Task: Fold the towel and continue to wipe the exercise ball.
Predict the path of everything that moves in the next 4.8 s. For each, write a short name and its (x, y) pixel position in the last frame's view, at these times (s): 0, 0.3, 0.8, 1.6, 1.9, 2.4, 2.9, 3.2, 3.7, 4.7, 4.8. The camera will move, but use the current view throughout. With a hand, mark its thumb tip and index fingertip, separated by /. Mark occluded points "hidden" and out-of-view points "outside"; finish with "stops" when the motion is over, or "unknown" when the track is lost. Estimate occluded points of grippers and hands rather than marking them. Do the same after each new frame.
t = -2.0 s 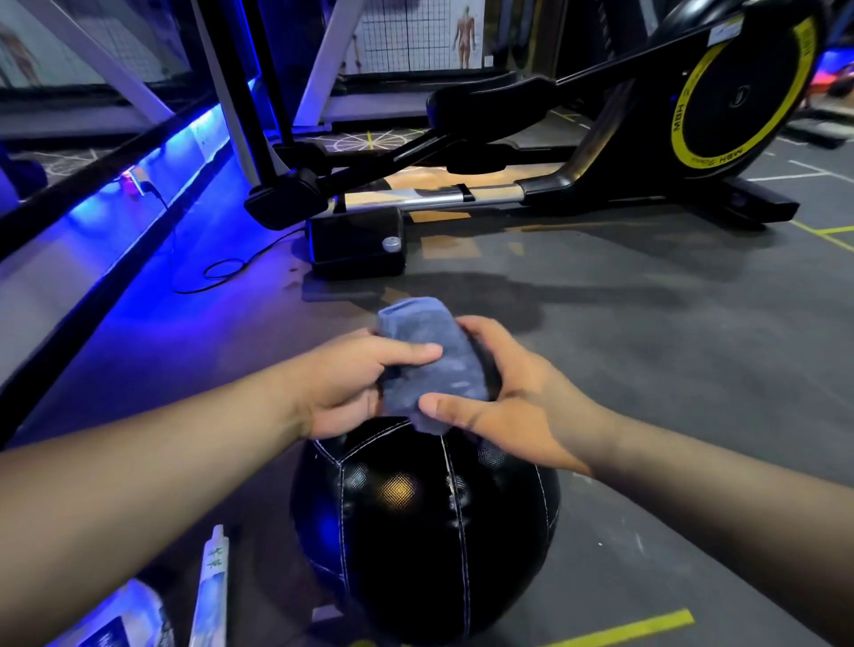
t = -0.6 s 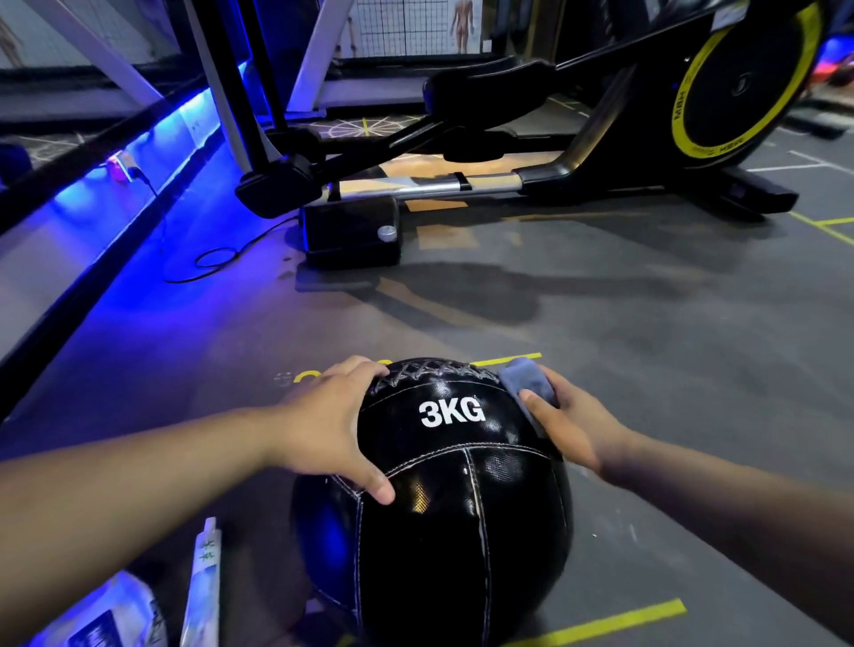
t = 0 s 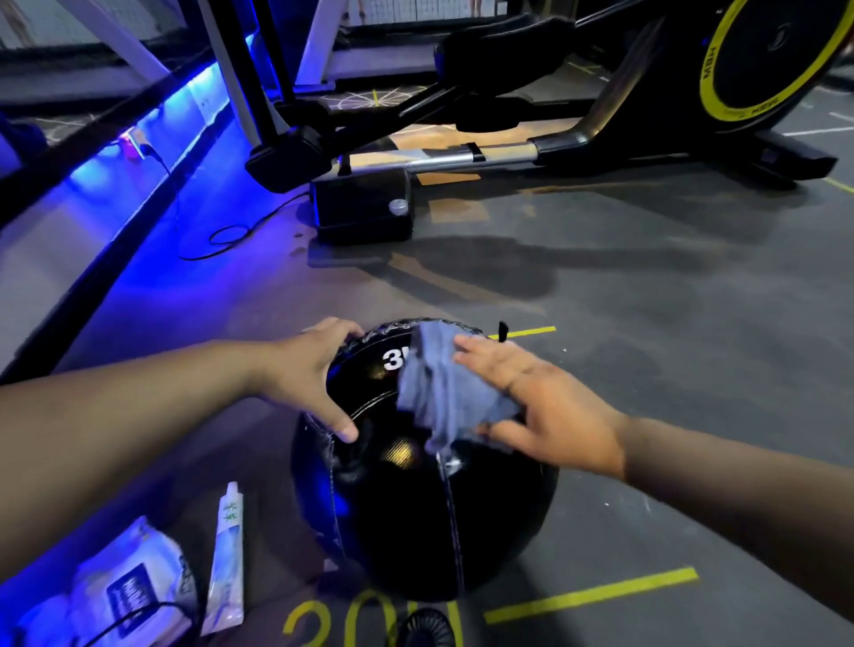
blue-grey towel: (447, 387) (502, 337) (488, 463) (641, 449) (721, 383) (686, 376) (598, 361) (565, 380) (633, 368) (535, 413) (573, 378)
black 3KG exercise ball: (424, 462) (430, 456) (444, 482) (494, 495) (507, 467) (525, 487) (534, 501) (544, 506) (547, 508) (512, 473) (510, 469)
left hand: (358, 439)/(367, 339) (375, 424)/(383, 329) (423, 398)/(407, 335) (350, 354)/(346, 382) (507, 332)/(484, 349) (447, 412)/(439, 351) (451, 496)/(476, 350) (474, 498)/(492, 358) (470, 497)/(498, 364) (487, 379)/(473, 328) (483, 411)/(474, 331)
right hand: (477, 416)/(463, 347) (507, 358)/(506, 352) (536, 515)/(506, 440) (639, 457)/(631, 472) (716, 400)/(708, 421) (688, 392)/(678, 400) (610, 378)/(603, 377) (564, 439)/(550, 393) (633, 392)/(624, 384) (587, 442)/(548, 403) (608, 407)/(596, 411)

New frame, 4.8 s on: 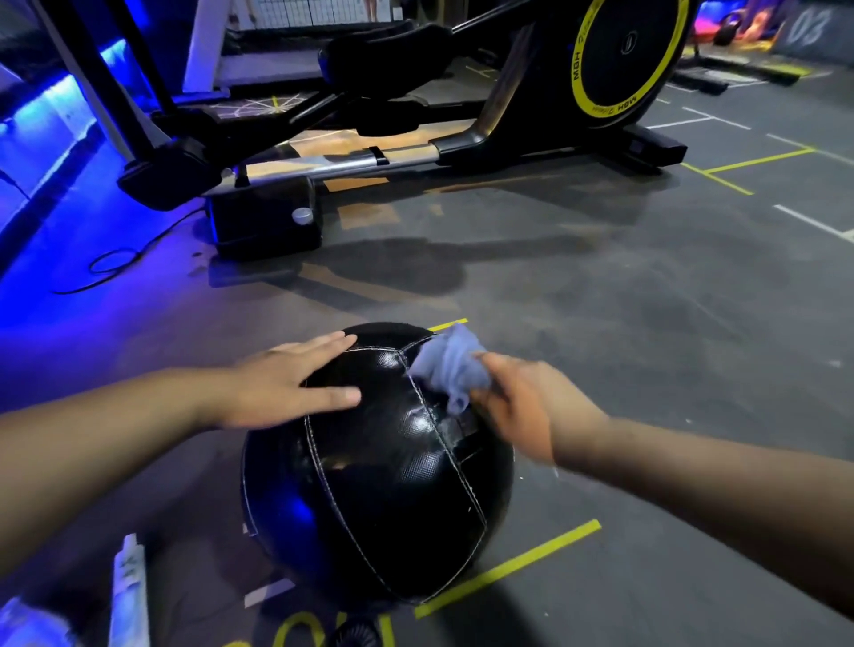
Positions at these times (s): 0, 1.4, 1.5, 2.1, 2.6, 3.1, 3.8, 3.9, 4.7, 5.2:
blue-grey towel: (451, 365) (535, 415) (550, 331) (431, 336) (430, 338) (416, 357) (503, 322) (440, 364) (446, 369) (443, 409)
black 3KG exercise ball: (378, 464) (372, 456) (380, 462) (422, 474) (451, 467) (482, 483) (499, 480) (498, 481) (512, 493) (505, 487)
left hand: (355, 411)/(357, 333) (338, 420)/(348, 339) (363, 427)/(355, 324) (370, 455)/(364, 340) (398, 444)/(388, 330) (436, 474)/(417, 360) (460, 498)/(406, 375) (461, 493)/(423, 395) (474, 487)/(438, 381) (451, 504)/(414, 387)
right hand: (484, 388)/(474, 393) (558, 399)/(537, 380) (563, 334)/(552, 332) (442, 346)/(439, 341) (451, 367)/(435, 341) (430, 372)/(421, 366) (509, 342)/(504, 337) (464, 381)/(448, 366) (471, 389)/(450, 383) (505, 441)/(459, 403)

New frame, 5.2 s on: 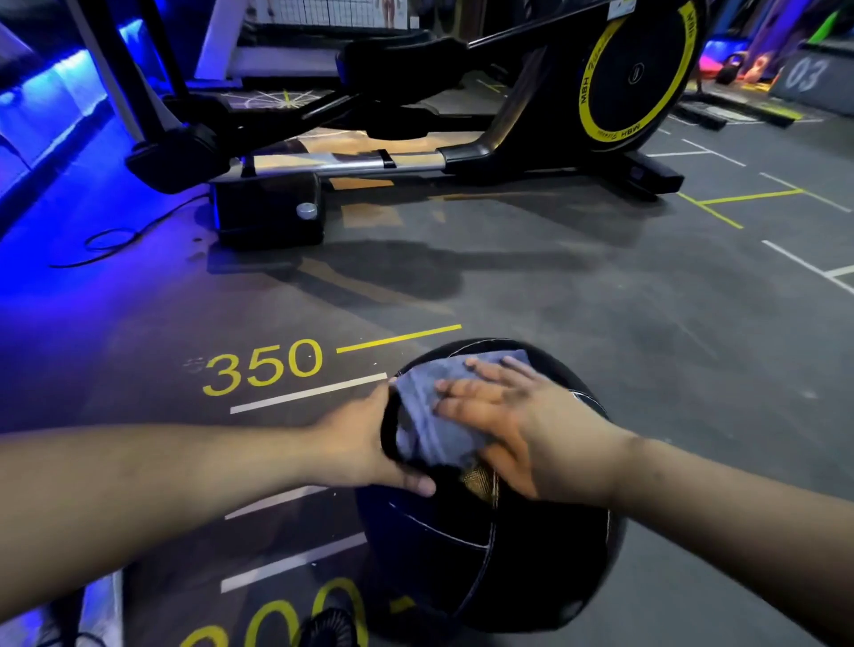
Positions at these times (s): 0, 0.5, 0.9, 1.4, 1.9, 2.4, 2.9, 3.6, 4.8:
blue-grey towel: (438, 407) (488, 384) (421, 428) (498, 329) (508, 356) (478, 399) (486, 371) (452, 419) (564, 521)
black 3KG exercise ball: (491, 486) (472, 481) (453, 474) (481, 467) (472, 447) (468, 433) (465, 430) (437, 420) (460, 435)
left hand: (439, 498)/(410, 385) (392, 493)/(379, 384) (373, 492)/(394, 343) (429, 474)/(425, 346) (406, 431)/(403, 343) (410, 408)/(409, 332) (442, 430)/(448, 331) (369, 406)/(381, 322) (438, 407)/(443, 313)
right hand: (495, 441)/(453, 403) (512, 432)/(484, 383) (469, 472)/(425, 435) (515, 353)/(503, 339) (550, 389)/(521, 363) (506, 446)/(481, 395) (526, 405)/(498, 364) (509, 457)/(461, 418) (582, 490)/(559, 493)

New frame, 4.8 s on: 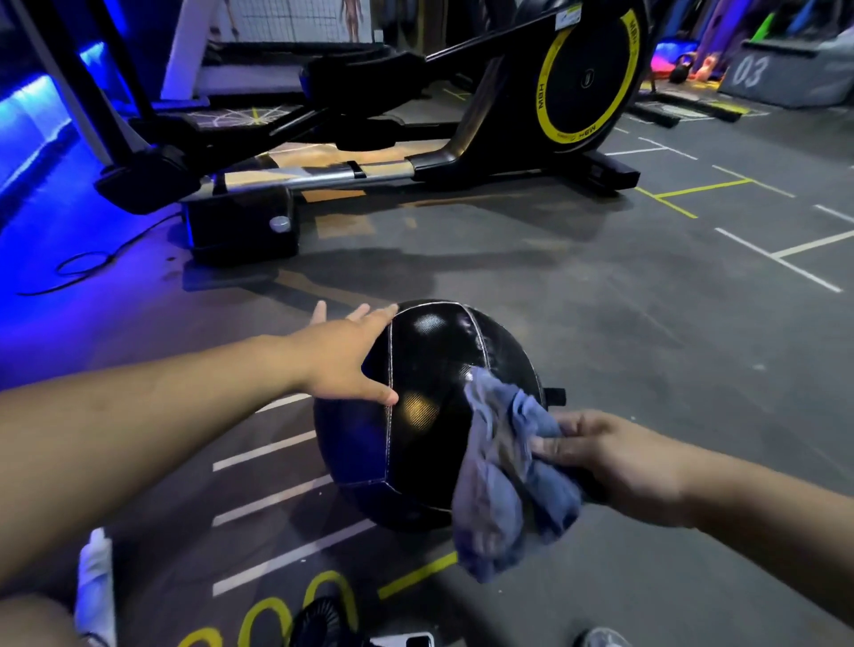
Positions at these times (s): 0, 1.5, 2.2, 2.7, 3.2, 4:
blue-grey towel: (510, 474) (435, 366) (451, 338) (452, 348) (496, 468) (566, 447)
left hand: (405, 391)/(406, 307) (406, 358)/(396, 337) (405, 412)/(405, 331) (401, 413)/(401, 334) (376, 403)/(380, 330) (365, 392)/(367, 334)
right hand: (523, 444)/(507, 451) (474, 373)/(462, 363) (455, 388)/(450, 349) (457, 385)/(447, 339) (528, 486)/(511, 477) (538, 381)/(545, 399)

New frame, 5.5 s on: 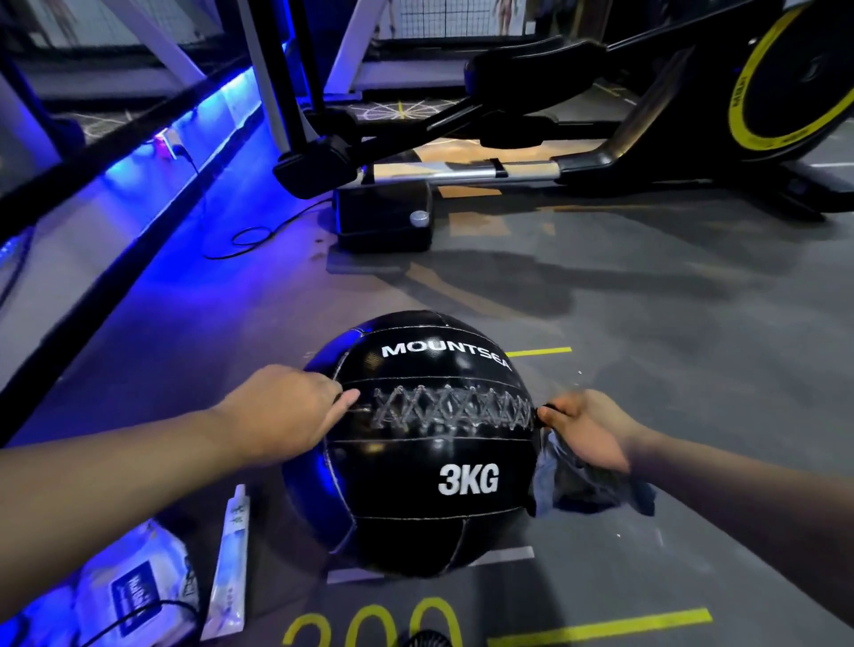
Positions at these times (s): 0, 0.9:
blue-grey towel: (584, 480) (519, 426)
black 3KG exercise ball: (411, 444) (379, 417)
left hand: (361, 391)/(325, 408) (283, 317)/(263, 343)
right hand: (544, 409)/(560, 437) (480, 335)/(497, 364)

